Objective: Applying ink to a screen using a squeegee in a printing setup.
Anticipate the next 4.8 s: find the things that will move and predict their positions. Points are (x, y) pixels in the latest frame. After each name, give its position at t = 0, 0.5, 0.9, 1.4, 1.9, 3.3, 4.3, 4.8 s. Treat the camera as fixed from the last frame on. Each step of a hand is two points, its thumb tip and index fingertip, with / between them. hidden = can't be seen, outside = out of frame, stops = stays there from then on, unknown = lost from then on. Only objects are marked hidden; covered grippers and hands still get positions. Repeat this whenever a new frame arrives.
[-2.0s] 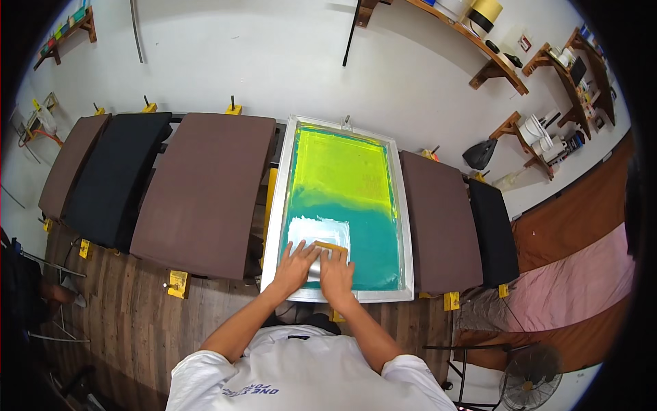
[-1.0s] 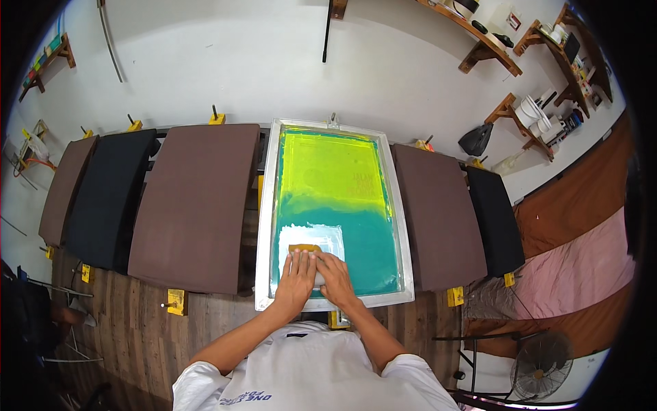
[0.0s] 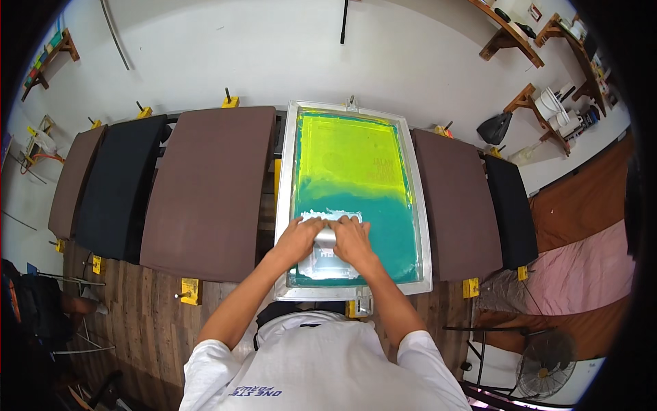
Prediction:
squeegee with metal handle and yellow blade: (325, 235) (323, 236) (330, 262) (331, 252) (321, 254) (349, 239) (333, 220) (328, 233)
left hand: (308, 237)/(324, 221) (304, 243)/(321, 227) (319, 280)/(319, 261) (309, 266)/(328, 243) (301, 271)/(315, 248) (331, 243)/(341, 236) (316, 228)/(322, 223) (313, 242)/(322, 230)
right hand: (339, 242)/(330, 224) (336, 244)/(327, 232) (347, 258)/(329, 254) (341, 261)/(334, 246) (333, 264)/(323, 248) (362, 246)/(355, 235) (349, 229)/(338, 220) (339, 240)/(332, 230)

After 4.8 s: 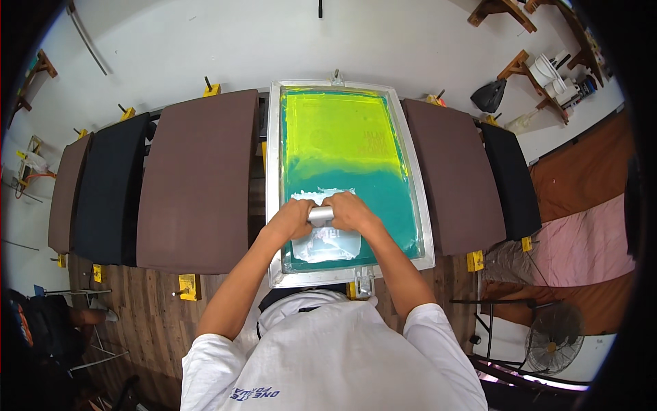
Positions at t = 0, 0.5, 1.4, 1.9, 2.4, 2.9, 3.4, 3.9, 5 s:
squeegee with metal handle and yellow blade: (320, 214) (328, 231) (311, 225) (329, 231) (330, 256) (332, 267) (326, 254) (324, 236) (331, 232)
left hand: (306, 225)/(314, 212) (310, 241)/(320, 231) (297, 236)/(307, 218) (316, 240)/(325, 224) (315, 272)/(324, 245) (316, 282)/(328, 255) (310, 280)/(322, 250) (306, 252)/(321, 228) (314, 243)/(326, 223)
right hand: (333, 221)/(325, 211) (346, 237)/(333, 230) (327, 223)/(316, 217) (348, 231)/(335, 222) (344, 266)/(329, 247) (347, 276)/(334, 256) (339, 270)/(327, 252) (340, 248)/(328, 231) (344, 237)/(328, 223)

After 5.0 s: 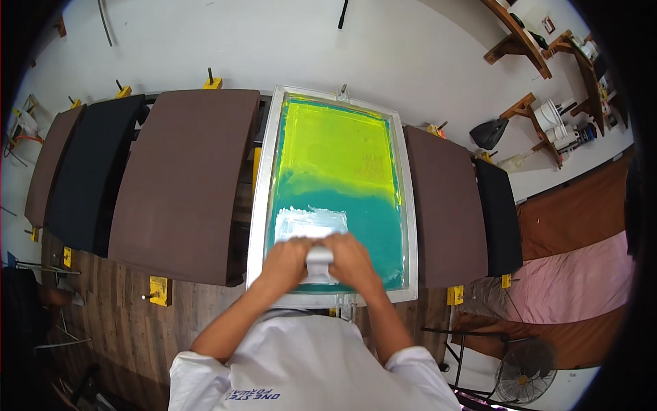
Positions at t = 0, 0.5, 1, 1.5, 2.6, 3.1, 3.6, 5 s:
squeegee with metal handle and yellow blade: (319, 254) (317, 286) (321, 249) (317, 250) (316, 246) (311, 261) (315, 256) (319, 279)
left hand: (300, 262)/(315, 244) (295, 302)/(312, 277) (302, 257)/(319, 239) (296, 257)/(311, 242) (297, 255)/(307, 233) (292, 274)/(307, 248) (294, 270)/(310, 246) (301, 296)/(313, 270)
right hand: (332, 260)/(317, 244) (335, 299)/(320, 275) (337, 259)/(324, 238) (331, 253)/(320, 241) (327, 262)/(318, 242) (323, 272)/(313, 252) (322, 266)/(315, 251) (333, 297)/(320, 274)

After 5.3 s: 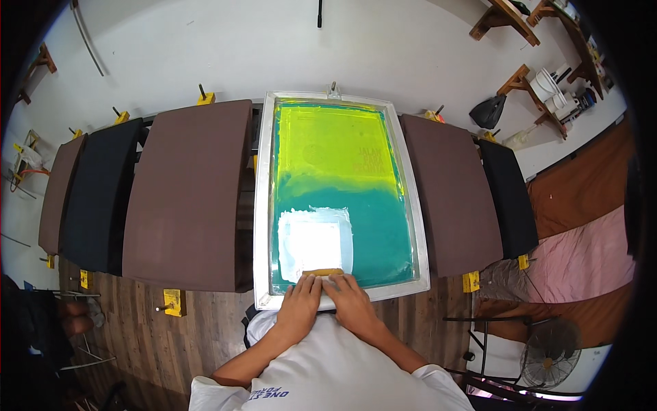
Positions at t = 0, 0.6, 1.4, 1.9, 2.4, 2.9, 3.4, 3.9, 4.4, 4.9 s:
squeegee with metal handle and yellow blade: (324, 286) (320, 257) (323, 278) (318, 251) (320, 247) (325, 287) (318, 232) (322, 286) (321, 277) (315, 223)
left hand: (309, 304)/(318, 277) (301, 271)/(311, 247) (307, 297)/(312, 273) (300, 257)/(310, 241) (302, 255)/(310, 237) (307, 296)/(313, 277) (299, 239)/(309, 227) (304, 294)/(314, 279) (304, 293)/(315, 271) (296, 230)/(309, 218)
right hand: (343, 303)/(328, 282) (337, 270)/(321, 250) (339, 292)/(326, 271) (333, 257)/(320, 241) (334, 250)/(322, 238) (343, 293)/(326, 276) (331, 238)/(321, 225) (338, 289)/(325, 274) (337, 290)/(325, 270) (331, 230)/(321, 219)

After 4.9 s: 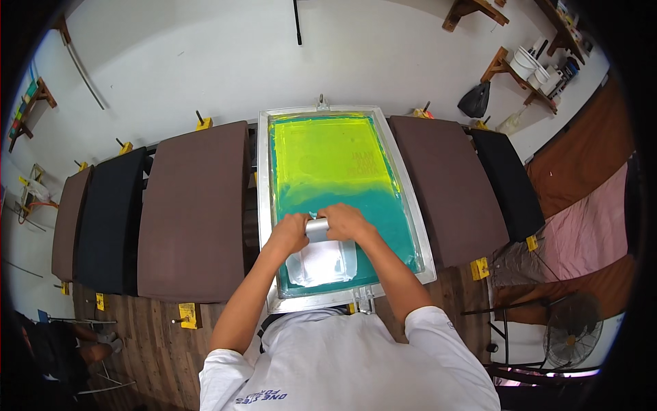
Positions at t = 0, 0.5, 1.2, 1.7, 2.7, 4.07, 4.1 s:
squeegee with metal handle and yellow blade: (317, 227) (323, 270) (324, 266) (322, 241) (321, 250) (324, 261) (324, 261)
left hand: (299, 236)/(310, 224) (308, 284)/(318, 265) (308, 287)/(319, 262) (305, 249)/(316, 235) (305, 265)/(316, 245) (310, 284)/(320, 258) (310, 284)/(320, 258)
right hand: (333, 232)/(322, 223) (337, 278)/(329, 263) (342, 281)/(328, 263) (338, 243)/(325, 232) (338, 263)/(324, 244) (345, 278)/(327, 256) (345, 278)/(328, 255)

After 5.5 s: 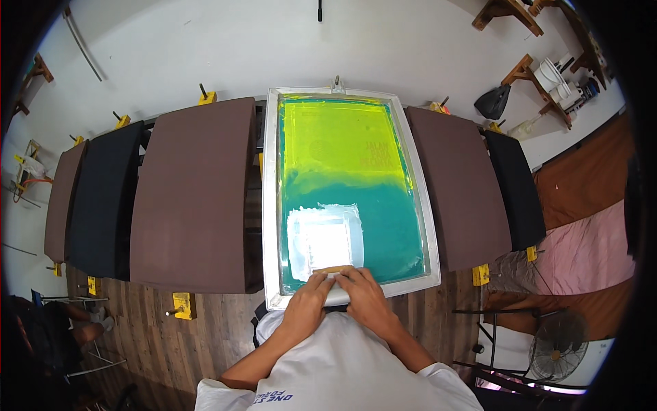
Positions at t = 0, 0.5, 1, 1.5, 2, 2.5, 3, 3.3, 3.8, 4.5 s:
squeegee with metal handle and yellow blade: (335, 284) (328, 226) (336, 287) (331, 266) (327, 237) (330, 281) (323, 248) (326, 251) (326, 259) (327, 268)
left hand: (318, 305)/(330, 280) (308, 234)/(321, 218) (316, 293)/(329, 275) (313, 283)/(326, 262) (308, 244)/(323, 229) (310, 296)/(324, 274) (304, 268)/(322, 243) (305, 268)/(325, 244) (309, 276)/(326, 252) (309, 289)/(326, 265)
right hand: (356, 299)/(339, 277) (341, 230)/(330, 221) (353, 292)/(337, 273) (348, 281)/(335, 262) (345, 242)/(330, 227) (350, 291)/(334, 271) (341, 263)/(328, 243) (340, 262)/(330, 242) (342, 269)/(331, 250) (343, 281)/(332, 266)

